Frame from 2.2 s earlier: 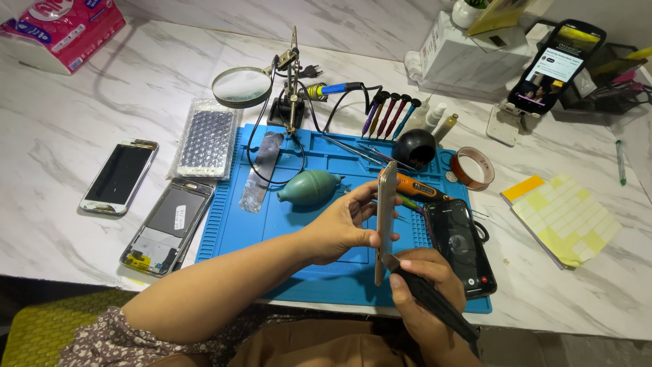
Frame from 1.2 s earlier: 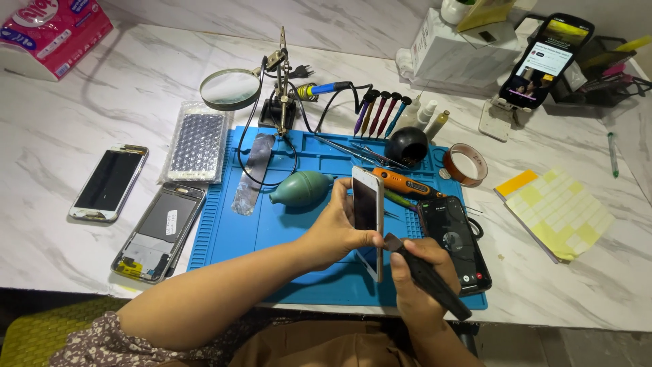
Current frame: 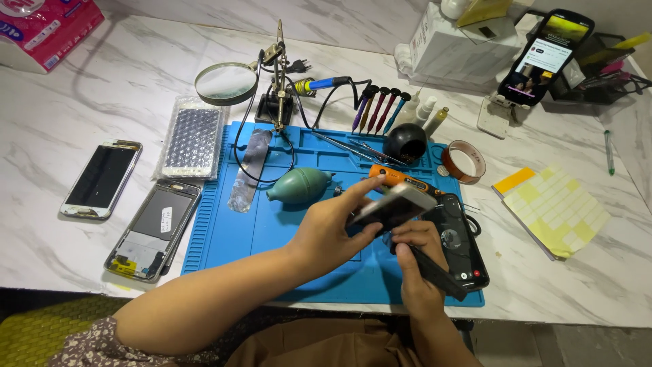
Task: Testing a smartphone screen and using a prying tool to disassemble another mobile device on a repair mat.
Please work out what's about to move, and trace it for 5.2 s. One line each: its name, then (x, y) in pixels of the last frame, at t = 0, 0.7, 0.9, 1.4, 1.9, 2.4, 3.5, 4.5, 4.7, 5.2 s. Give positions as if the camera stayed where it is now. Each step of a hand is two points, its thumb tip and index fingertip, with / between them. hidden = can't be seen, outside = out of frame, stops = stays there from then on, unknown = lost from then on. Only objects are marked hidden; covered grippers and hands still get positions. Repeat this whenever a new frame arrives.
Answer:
white and gold smartphone: (392, 208) (391, 220) (373, 203) (370, 202) (369, 204) (336, 208) (334, 202) (352, 203) (369, 215) (377, 207)
black-handled prying tool: (430, 270) (420, 273) (433, 278) (438, 278) (437, 280) (430, 283) (378, 253) (391, 227) (391, 227) (381, 228)
left hand: (377, 226)/(380, 179) (376, 233)/(372, 181) (368, 204)/(362, 178) (358, 192)/(361, 181) (355, 193)/(357, 182) (323, 160)/(376, 186) (321, 157)/(354, 163) (347, 161)/(374, 165) (373, 184)/(379, 173) (382, 192)/(378, 173)
right hand: (403, 244)/(394, 243) (393, 247)/(389, 236) (416, 252)/(409, 244) (439, 264)/(424, 248) (410, 249)/(423, 245) (400, 255)/(410, 246) (361, 261)/(389, 216) (437, 319)/(459, 333) (383, 296)/(387, 285) (362, 285)/(363, 253)

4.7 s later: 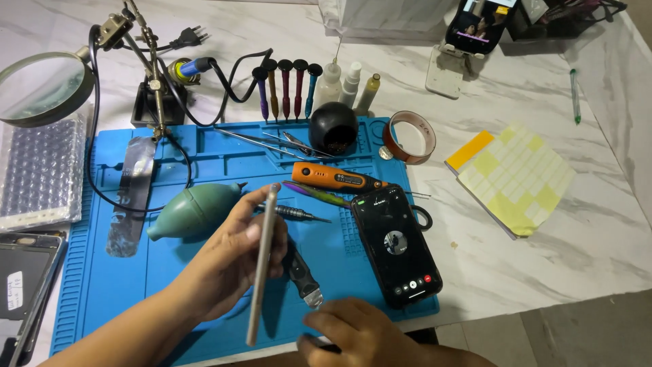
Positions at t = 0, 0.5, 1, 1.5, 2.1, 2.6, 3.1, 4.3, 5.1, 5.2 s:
white and gold smartphone: (262, 265) (271, 253) (248, 244) (241, 234) (250, 239) (261, 239) (289, 284) (289, 284) (278, 263) (276, 261)
black-handled prying tool: (300, 273) (296, 264) (307, 287) (294, 308) (304, 317) (322, 323) (371, 313) (351, 316) stops
left hand: (256, 227)/(280, 193) (269, 238)/(280, 193) (263, 247)/(247, 229) (255, 241)/(233, 213) (267, 245)/(247, 227) (271, 244)/(260, 211) (287, 264)/(284, 243) (297, 266)/(294, 266) (281, 241)/(286, 230) (276, 236)/(285, 228)
right hand: (300, 361)/(307, 342) (284, 335)/(283, 291) (296, 322)/(304, 310) (286, 332)/(284, 312) (313, 337)/(325, 327) (317, 320)/(307, 304) (349, 297)/(370, 285) (334, 295)/(338, 291) (328, 292)/(335, 291) (327, 293)/(335, 293)

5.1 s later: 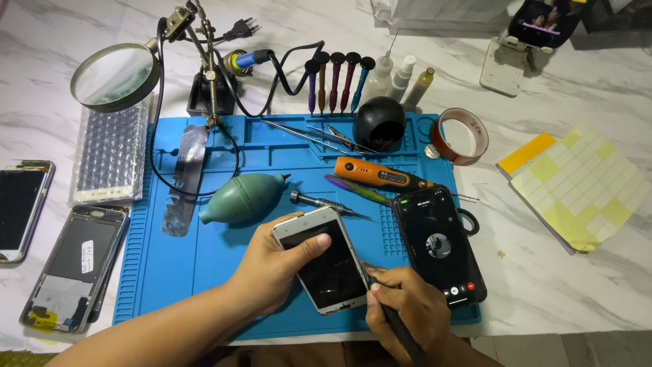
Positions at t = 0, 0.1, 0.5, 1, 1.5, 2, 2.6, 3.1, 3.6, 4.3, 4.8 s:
white and gold smartphone: (323, 260) (321, 257) (322, 260) (325, 259) (320, 256) (311, 253) (306, 251) (309, 252) (329, 293) (348, 294) (349, 305)
black-handled prying tool: (395, 320) (396, 321) (391, 333) (401, 336) (425, 331) (423, 331) (387, 336) (413, 309) (438, 308) (422, 329) (448, 289)
left hand: (327, 239)/(331, 228) (323, 234)/(331, 225) (317, 237)/(327, 227) (311, 245)/(328, 228) (304, 242)/(323, 223) (295, 239)/(314, 223) (300, 248)/(312, 241) (299, 231)/(303, 216) (343, 258)/(329, 241) (354, 285)/(339, 264) (354, 288)/(342, 269)
right hand: (370, 294)/(378, 293) (370, 295)/(378, 296) (375, 315)/(379, 310) (386, 331)/(397, 329) (400, 311)/(413, 309) (395, 309)/(404, 305) (367, 299)/(370, 292) (373, 295)/(377, 290) (394, 291)/(408, 283) (388, 292)/(403, 296) (398, 281)/(411, 280)

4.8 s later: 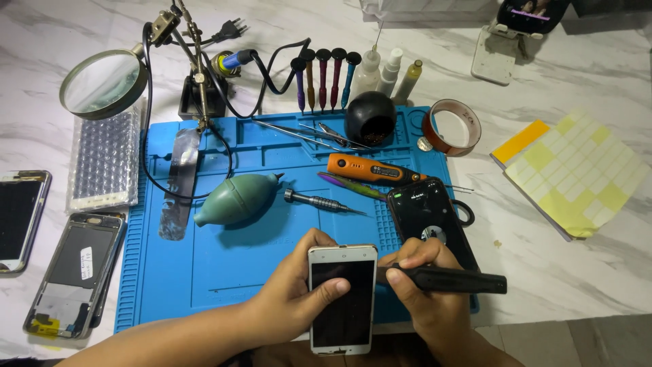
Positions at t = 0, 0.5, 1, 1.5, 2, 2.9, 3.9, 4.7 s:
white and gold smartphone: (342, 299) (337, 295) (323, 297) (326, 303) (323, 302) (312, 298) (313, 293) (317, 336)
black-handled prying tool: (440, 279) (434, 275) (437, 282) (440, 292) (437, 293) (427, 304) (378, 332) (380, 363)
left hand: (346, 282)/(335, 264) (341, 267)/(336, 243) (341, 269)/(333, 238) (352, 290)/(328, 258) (345, 303)/(335, 269) (332, 305)/(331, 271) (329, 300)/(325, 267) (327, 346)/(322, 320)
right hand: (390, 274)/(403, 272) (391, 279)/(402, 273) (392, 275)/(402, 260) (390, 278)/(403, 270) (388, 284)/(401, 272) (373, 296)/(385, 283) (358, 313)/(361, 306) outside/(384, 344)

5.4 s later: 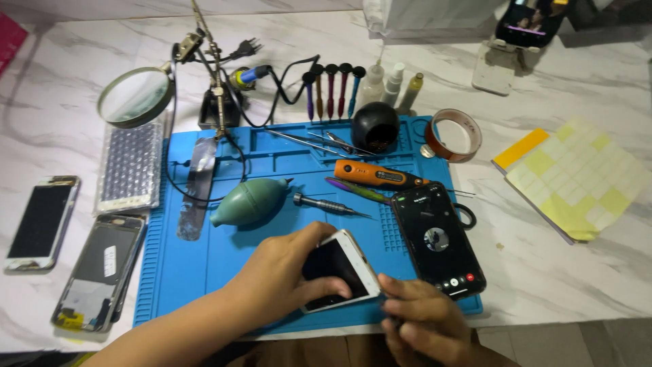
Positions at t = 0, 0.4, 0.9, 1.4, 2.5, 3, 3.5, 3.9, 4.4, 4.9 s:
white and gold smartphone: (328, 273) (333, 271) (343, 258) (343, 269) (351, 271) (355, 289) (286, 250) (242, 223) (238, 238) (241, 252)
black-handled prying tool: (397, 326) (386, 325) (430, 301) (439, 287) (453, 294) (473, 315) (552, 266) (540, 261) (542, 268) (543, 282)
left hand: (350, 294)/(335, 243) (345, 323)/(355, 230) (351, 299)/(349, 219) (354, 300)/(341, 244) (353, 297)/(342, 248) (351, 305)/(347, 264) (275, 222)/(290, 222) (210, 188)/(242, 176) (197, 211)/(242, 192) (190, 246)/(256, 197)
right hand: (384, 329)/(399, 333) (371, 328)/(390, 332) (386, 284)/(397, 274) (399, 276)/(414, 262) (415, 272)/(434, 264) (475, 310)/(455, 294) (528, 238)/(530, 233) (527, 235)/(523, 234) (528, 236)/(530, 237) (532, 247)/(537, 244)

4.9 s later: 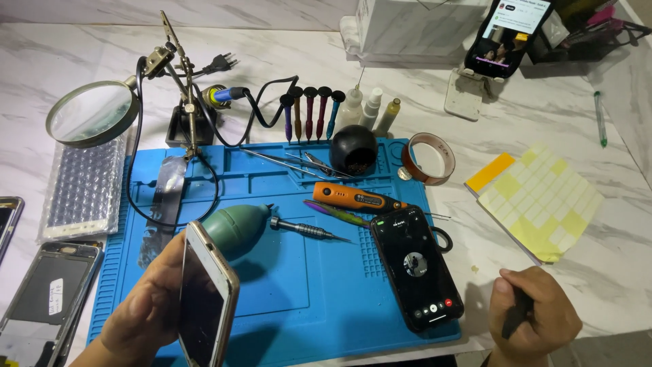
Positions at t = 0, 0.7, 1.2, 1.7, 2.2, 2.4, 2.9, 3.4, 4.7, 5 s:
white and gold smartphone: (207, 299) (206, 300) (215, 297) (229, 284) (229, 283) (228, 283) (217, 290) (215, 292) (221, 291) (220, 291)
black-handled prying tool: (515, 312) (509, 317) (507, 318) (538, 350) (540, 359) (539, 357) (531, 351) (532, 352) (503, 320) (507, 336)
left hand: (146, 299)/(225, 232) (142, 301)/(226, 229) (162, 288)/(229, 235) (190, 262)/(240, 225) (190, 264)/(237, 226) (187, 267)/(233, 227) (167, 274)/(224, 231) (168, 274)/(226, 242) (186, 271)/(231, 227) (185, 271)/(230, 222)
right hand: (504, 278)/(508, 273) (497, 275)/(592, 293) (502, 280)/(572, 277) (523, 300)/(513, 335) (519, 318)/(520, 336) (516, 312)/(519, 341) (523, 317)/(520, 306) (524, 318)/(525, 312) (500, 282)/(492, 270) (500, 293)/(493, 281)

